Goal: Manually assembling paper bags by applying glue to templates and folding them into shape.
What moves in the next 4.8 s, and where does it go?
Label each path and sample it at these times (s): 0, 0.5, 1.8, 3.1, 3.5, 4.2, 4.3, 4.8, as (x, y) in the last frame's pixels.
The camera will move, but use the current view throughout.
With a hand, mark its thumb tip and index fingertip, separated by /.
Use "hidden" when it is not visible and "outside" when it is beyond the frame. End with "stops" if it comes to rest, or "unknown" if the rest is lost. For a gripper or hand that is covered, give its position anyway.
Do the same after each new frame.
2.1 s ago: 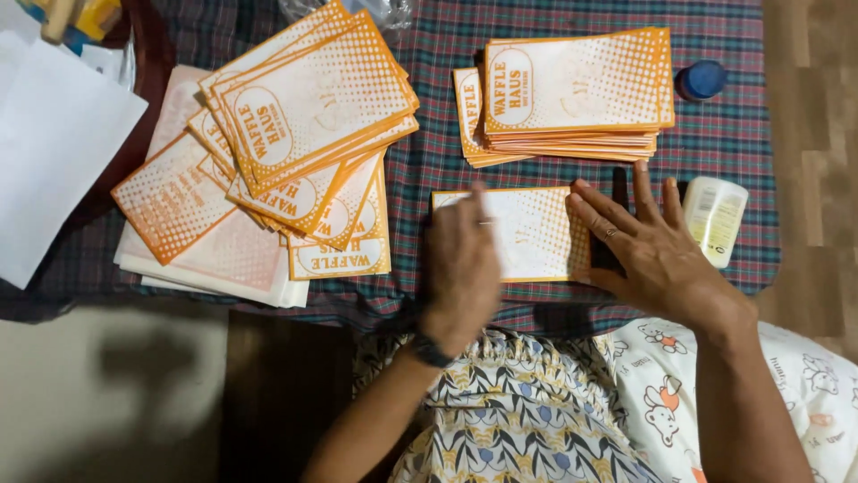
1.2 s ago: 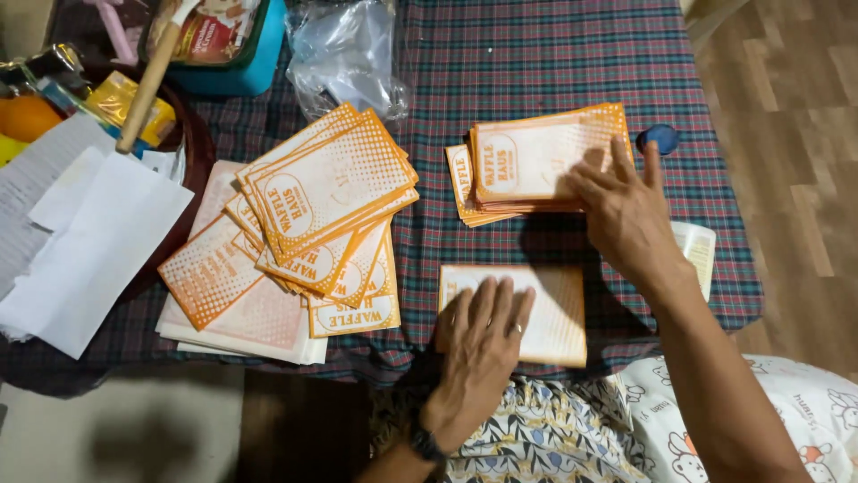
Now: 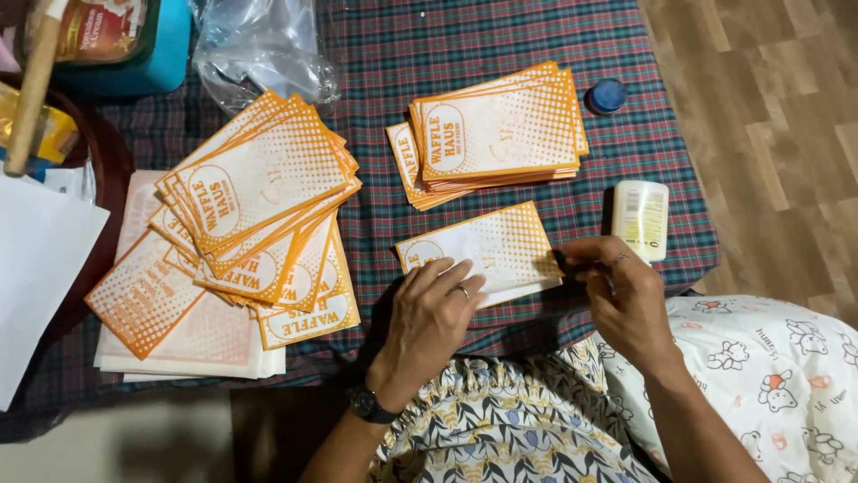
white glue bottle with red nozzle: (641, 224) (641, 224) (599, 208) (569, 278) (474, 295) (641, 233) (636, 233) (633, 240)
left hand: (485, 298)/(479, 281) (534, 298)/(530, 287) (532, 302)/(497, 210) (505, 257)/(496, 246) (485, 222)/(498, 221) (462, 321)/(467, 334) (457, 317)/(451, 316) (436, 315)/(447, 299)
right hand: (596, 272)/(563, 245) (568, 274)/(513, 234) (596, 222)/(631, 194) (563, 295)/(587, 262) (473, 312)/(488, 278) (647, 209)/(660, 191) (643, 212)/(662, 184) (542, 299)/(530, 283)

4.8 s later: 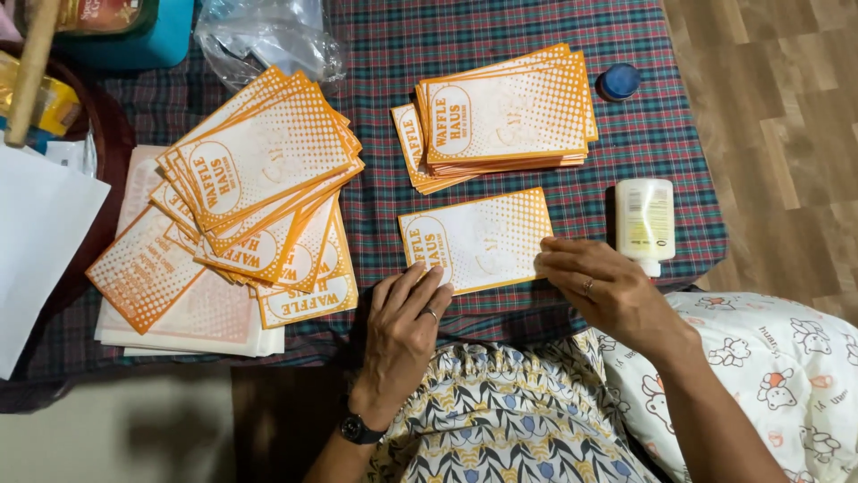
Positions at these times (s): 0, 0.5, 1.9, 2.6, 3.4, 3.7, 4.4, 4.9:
orange and white Waffle Haus paper bag: (477, 243) (477, 241) (478, 241) (489, 244) (498, 239) (493, 239) (261, 110) (287, 161)
orange and white Waffle Haus paper bag: (505, 115) (505, 115) (505, 115) (505, 115) (527, 161) (530, 169) (499, 236) (496, 242)
left hand: (438, 300)/(449, 284) (446, 298)/(447, 286) (440, 242)/(425, 200) (531, 323)/(513, 240) (503, 296)/(492, 234) (523, 313)/(518, 228) (291, 142)/(275, 96) (491, 283)/(474, 286)
right hand: (547, 286)/(534, 269) (542, 277)/(529, 259) (548, 267)/(522, 191) (548, 182)/(539, 153) (553, 193)/(544, 183) (561, 203)/(548, 191) (538, 276)/(518, 246) (624, 214)/(634, 211)

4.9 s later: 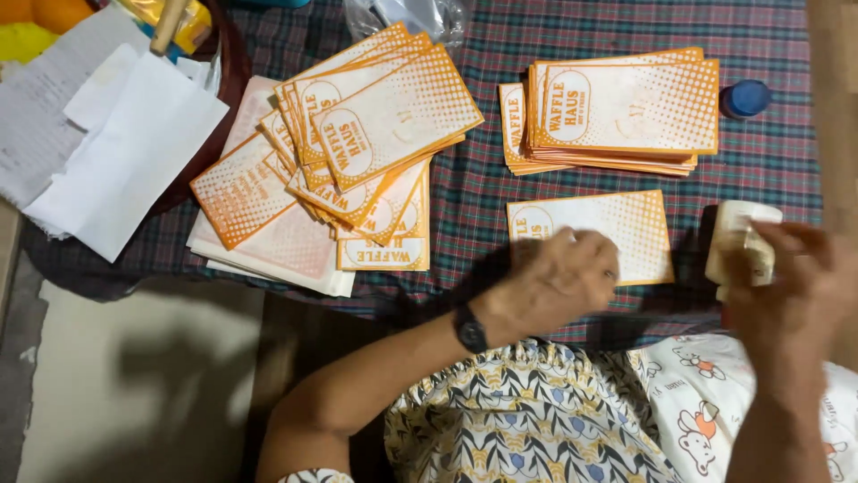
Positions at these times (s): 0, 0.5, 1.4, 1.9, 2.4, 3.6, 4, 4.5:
white glue bottle with red nozzle: (744, 247) (749, 255) outside (831, 245) (816, 195) (804, 211) (831, 262) (812, 278)
left hand: (575, 278)/(557, 277) (603, 269)/(595, 279) (620, 277)/(581, 282) (609, 224)/(586, 230) (607, 197)/(589, 197) (621, 262)/(616, 219) (624, 294)/(617, 217) (617, 277)/(613, 220)
right hand: (723, 240)/(736, 239) (736, 253)/(754, 243) (840, 270)/outside (750, 274)/(792, 266) (725, 219)/(755, 222) (723, 233)/(760, 230) (758, 288)/(793, 273) (757, 307)/(804, 294)

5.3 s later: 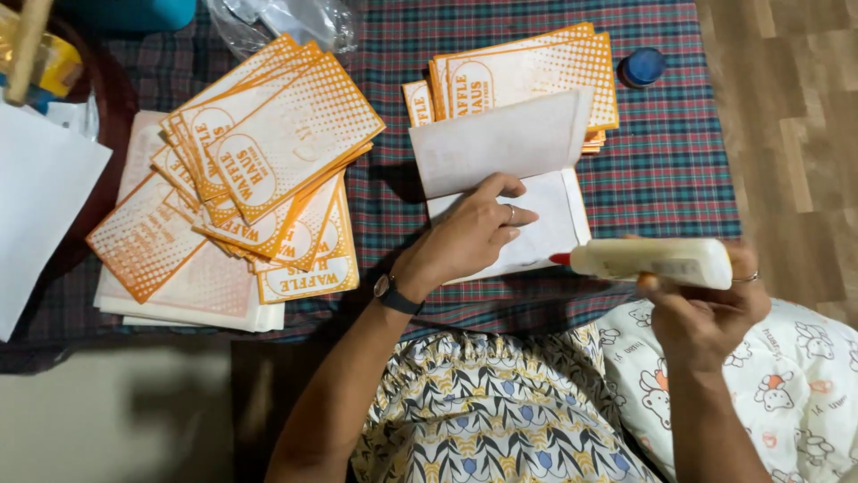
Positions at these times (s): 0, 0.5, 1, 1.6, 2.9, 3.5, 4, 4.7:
white glue bottle with red nozzle: (648, 262) (586, 266) (514, 264) (687, 193) stops
left hand: (515, 233)/(532, 221) (512, 234)/(532, 219) (509, 215)/(530, 208) (533, 216)/(483, 138) (486, 278)/(490, 266) (487, 278)/(484, 268) (492, 268)/(489, 262) (459, 218)/(440, 188)
right hand: (643, 279)/(696, 252) (581, 278)/(612, 253) (511, 284)/(535, 251) (696, 171)/(714, 153) (593, 259)/(578, 248) (593, 254)/(579, 242) (596, 245)/(567, 174) (584, 250)/(562, 174)

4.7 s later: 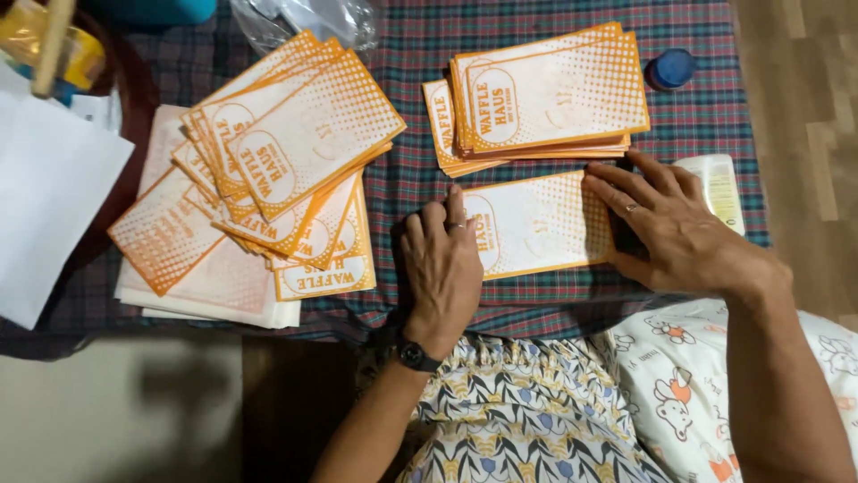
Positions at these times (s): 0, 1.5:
orange and white Waffle Haus paper bag: (531, 224) (291, 127)
orange and white Waffle Haus paper bag: (558, 93) (520, 217)
left hand: (477, 221)/(458, 189) (522, 270)/(523, 228)
right hand: (604, 256)/(584, 178) (630, 240)/(604, 217)

